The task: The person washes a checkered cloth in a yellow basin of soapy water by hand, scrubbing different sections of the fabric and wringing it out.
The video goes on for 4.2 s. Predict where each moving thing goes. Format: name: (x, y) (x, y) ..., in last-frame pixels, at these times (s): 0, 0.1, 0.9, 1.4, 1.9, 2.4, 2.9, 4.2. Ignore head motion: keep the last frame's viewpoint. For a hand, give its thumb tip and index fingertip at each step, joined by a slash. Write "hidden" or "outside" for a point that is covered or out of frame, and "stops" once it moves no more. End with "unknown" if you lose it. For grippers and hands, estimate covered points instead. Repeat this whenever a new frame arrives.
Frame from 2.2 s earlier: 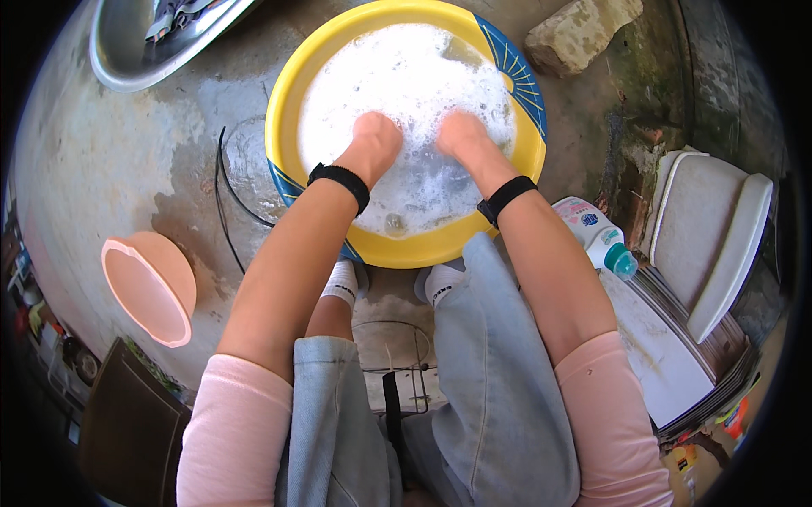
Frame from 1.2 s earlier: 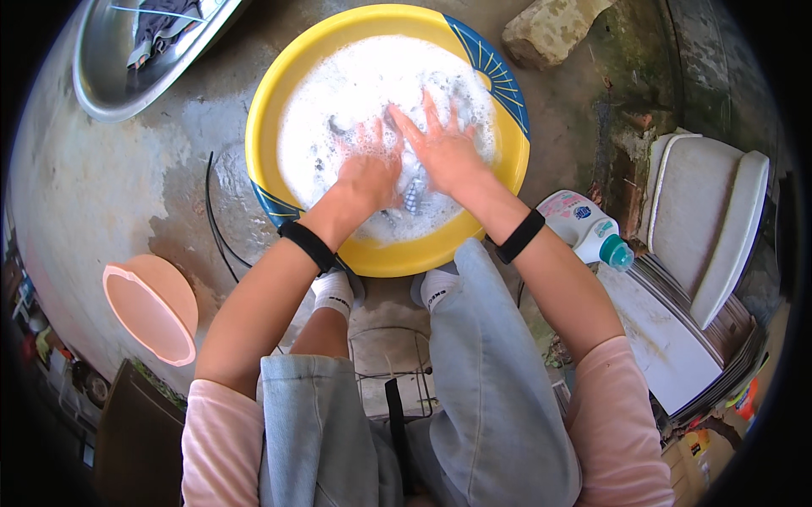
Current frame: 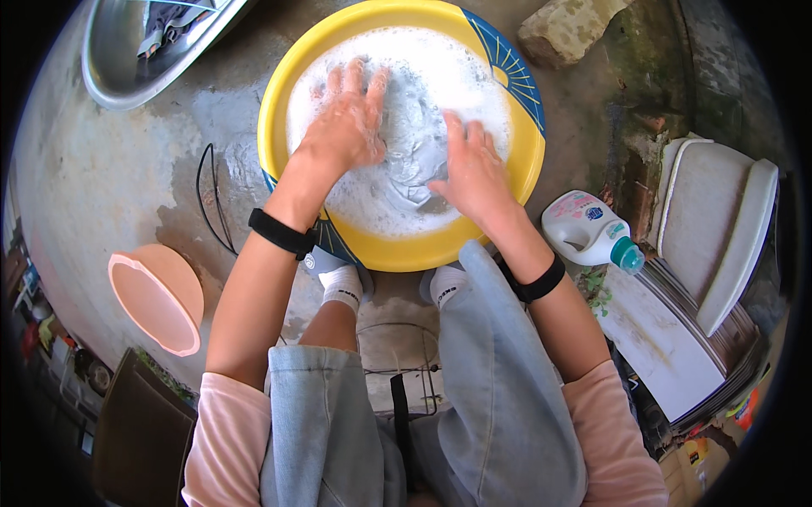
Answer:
light grey garment with blue checkered trim: (412, 137) (414, 146) (416, 146) (424, 135) (423, 117) (499, 92) (523, 77) (431, 135)
left hand: (375, 136)/(390, 73) (393, 169)/(396, 88) (386, 135)/(392, 129) (392, 137)/(415, 94) (421, 118)/(393, 50) (517, 105)/(482, 16) (406, 135)/(401, 54) (415, 143)/(421, 53)
right hand: (429, 187)/(446, 117) (444, 168)/(434, 106) (436, 143)/(434, 140) (427, 155)/(436, 87) (415, 214)/(450, 87) (461, 159)/(481, 90) (531, 118)/(520, 73) (422, 183)/(417, 142)

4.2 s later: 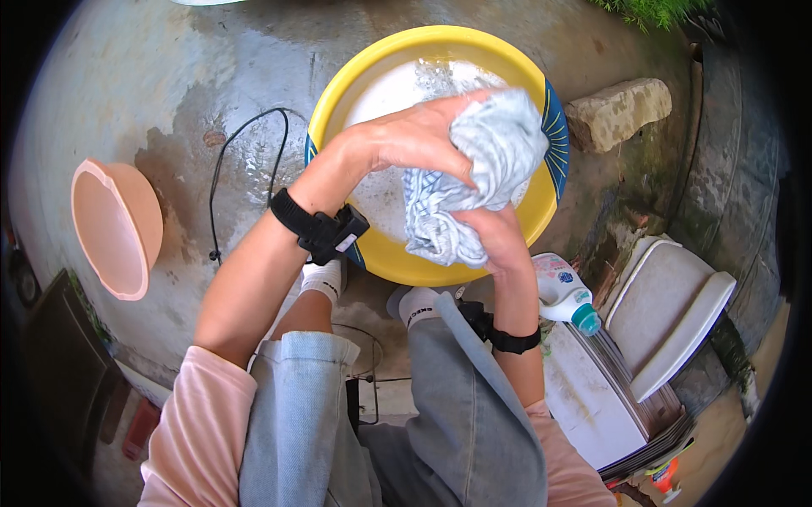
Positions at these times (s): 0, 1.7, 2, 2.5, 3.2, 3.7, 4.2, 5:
light grey garment with blue checkered trim: (480, 171) (483, 132) (497, 157) (483, 185) (499, 152) (537, 161) (598, 197) (604, 213)
left hand: (479, 176)/(501, 100) (503, 109)/(487, 66) (494, 74)/(476, 42) (526, 162)/(531, 94) (502, 159)/(509, 126) (542, 169)/(548, 100) (526, 122)/(519, 83) (480, 207)/(492, 192)
right hand: (453, 209)/(454, 170) (445, 163)/(479, 131) (485, 210)/(492, 168) (476, 219)/(469, 185) (443, 181)/(466, 162) (476, 179)/(510, 143) (643, 247)/(627, 200) (585, 263)/(593, 244)

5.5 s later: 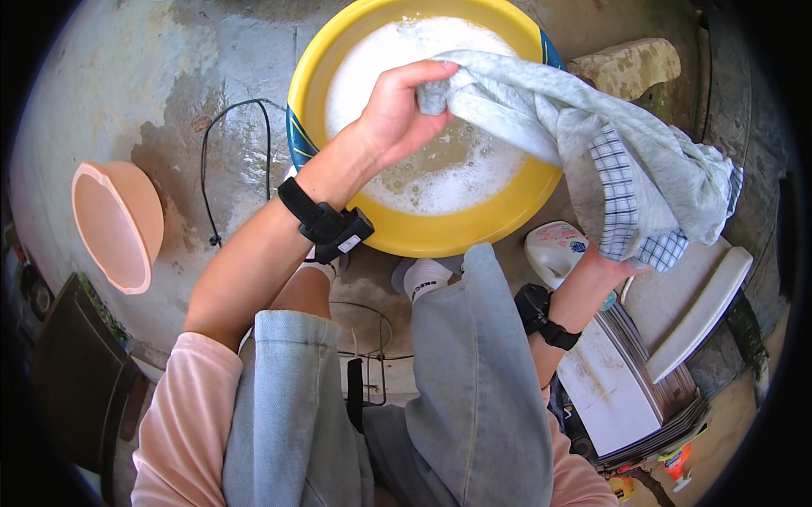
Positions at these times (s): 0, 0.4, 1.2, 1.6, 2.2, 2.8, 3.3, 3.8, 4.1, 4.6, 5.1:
light grey garment with blue checkered trim: (609, 158) (576, 156) (493, 115) (469, 116) (445, 107) (465, 118) (452, 127) (460, 135) (462, 139) (486, 145) (500, 150)
left hand: (452, 66)/(476, 65) (413, 2)/(465, 36) (429, 32)/(434, 40) (432, 83)/(443, 41) (417, 152)/(463, 98) (456, 91)/(465, 41) (447, 115)/(442, 82) (477, 122)/(471, 121) (475, 120)/(460, 125) (468, 130)/(468, 113) (456, 108)/(449, 118)
right hand: (599, 228)/(617, 208) (572, 225)/(584, 197) (501, 154)/(527, 119) (506, 167)/(528, 141) (457, 166)/(496, 124) (508, 135)/(510, 109) (480, 139)/(479, 125) (492, 132)/(485, 115) (498, 141)/(493, 129) (561, 135)/(557, 127) (646, 169)/(635, 162)

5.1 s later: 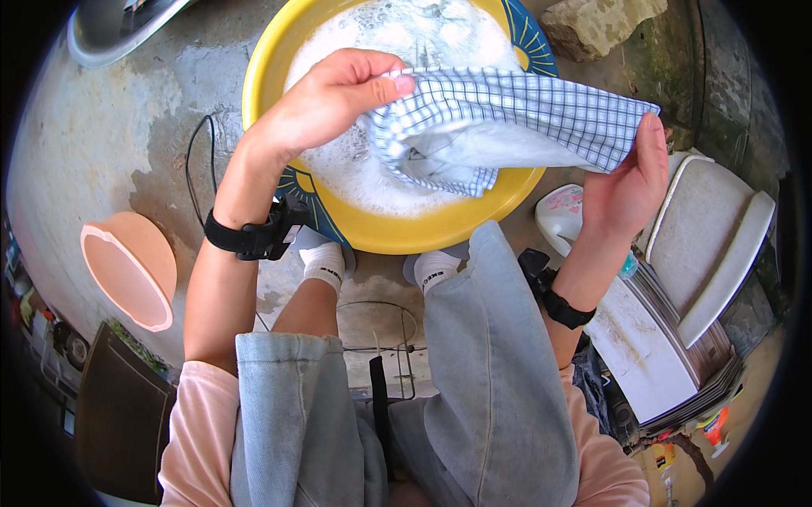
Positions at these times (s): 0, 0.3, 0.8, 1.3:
light grey garment with blue checkered trim: (476, 127) (463, 113) (457, 108) (451, 119)
left hand: (415, 92)/(414, 103) (401, 73)/(395, 83) (421, 112)/(418, 112) (410, 150)/(401, 119)
right hand: (652, 120)/(637, 114) (650, 117)/(636, 111) (508, 87)/(541, 38) (499, 117)/(509, 114)

